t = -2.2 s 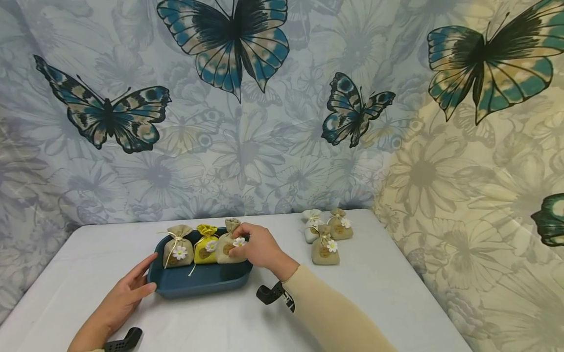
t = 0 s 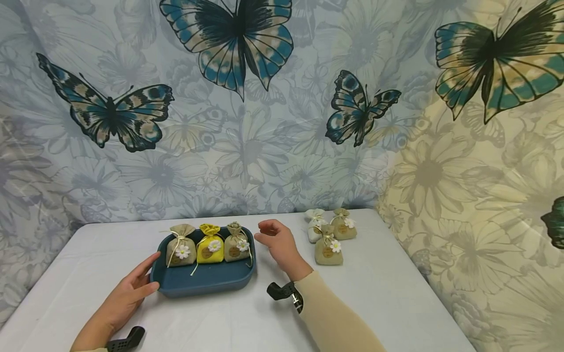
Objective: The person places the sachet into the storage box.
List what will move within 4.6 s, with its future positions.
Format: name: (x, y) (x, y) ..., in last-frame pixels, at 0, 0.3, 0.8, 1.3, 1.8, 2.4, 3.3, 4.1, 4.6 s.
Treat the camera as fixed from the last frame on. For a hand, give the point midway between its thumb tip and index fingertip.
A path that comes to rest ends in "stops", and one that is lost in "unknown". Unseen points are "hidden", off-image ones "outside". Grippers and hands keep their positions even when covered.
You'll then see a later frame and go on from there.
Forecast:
right hand: (263, 230) (287, 228) (341, 228) (361, 241) (352, 249) (335, 248) (335, 252) (336, 254) (335, 257)

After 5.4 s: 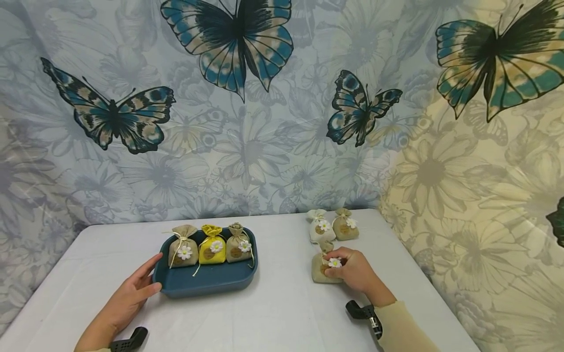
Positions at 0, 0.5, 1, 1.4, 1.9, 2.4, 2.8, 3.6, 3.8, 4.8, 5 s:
beige burlap sachet with daisy: (326, 267) (327, 260) (313, 247) (295, 241) (262, 241) (234, 248) (207, 256) (178, 268) (179, 271) stops
right hand: (332, 268) (334, 261) (321, 248) (301, 240) (269, 240) (240, 248) (214, 257) (186, 270) (185, 275) (216, 251) (233, 246)

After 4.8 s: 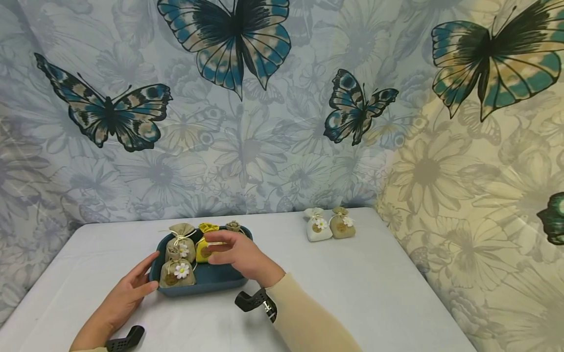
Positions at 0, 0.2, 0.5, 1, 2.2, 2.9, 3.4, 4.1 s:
right hand: (214, 249) (231, 245) (256, 252) (309, 265) (377, 240) (367, 228) (361, 224) (354, 229)

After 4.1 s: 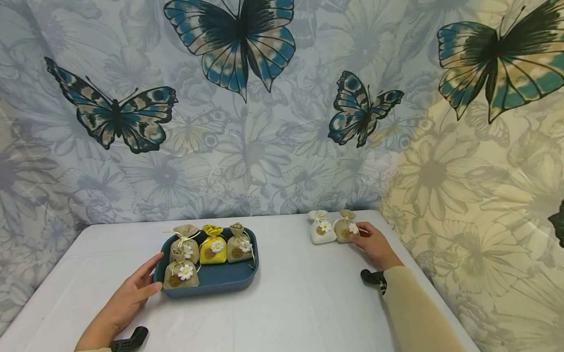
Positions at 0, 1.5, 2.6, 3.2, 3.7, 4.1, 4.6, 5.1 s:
beige burlap sachet with daisy: (346, 229) (349, 238) (344, 261) (309, 277) (267, 250) (237, 251) (215, 256) (213, 259)
right hand: (359, 232) (359, 236) (351, 258) (314, 275) (276, 249) (246, 249) (222, 256) (219, 258)

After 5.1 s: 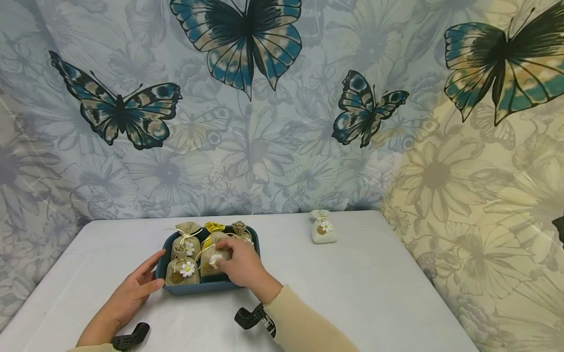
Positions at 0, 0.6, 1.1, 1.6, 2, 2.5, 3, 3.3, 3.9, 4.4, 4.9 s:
white sachet with daisy: (323, 229) (323, 229) (323, 229) (323, 229) (323, 229) (323, 229) (323, 229) (323, 229) (322, 231) (322, 234) (318, 241)
right hand: (222, 256) (219, 262) (245, 246) (301, 249) (342, 256) (358, 249) (354, 234) (345, 228) (333, 229) (332, 233) (328, 243)

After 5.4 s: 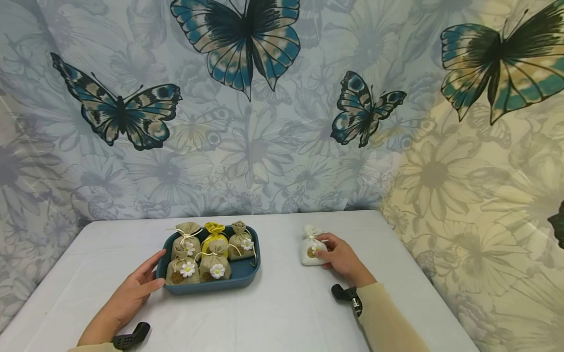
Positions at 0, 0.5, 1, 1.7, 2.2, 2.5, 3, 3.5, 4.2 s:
white sachet with daisy: (312, 249) (303, 263) (298, 260) (279, 237) (249, 241) (239, 247) (240, 251) (240, 254) (241, 260)
right hand: (322, 249) (312, 262) (307, 257) (288, 238) (261, 241) (250, 248) (250, 252) (251, 256) (257, 252)

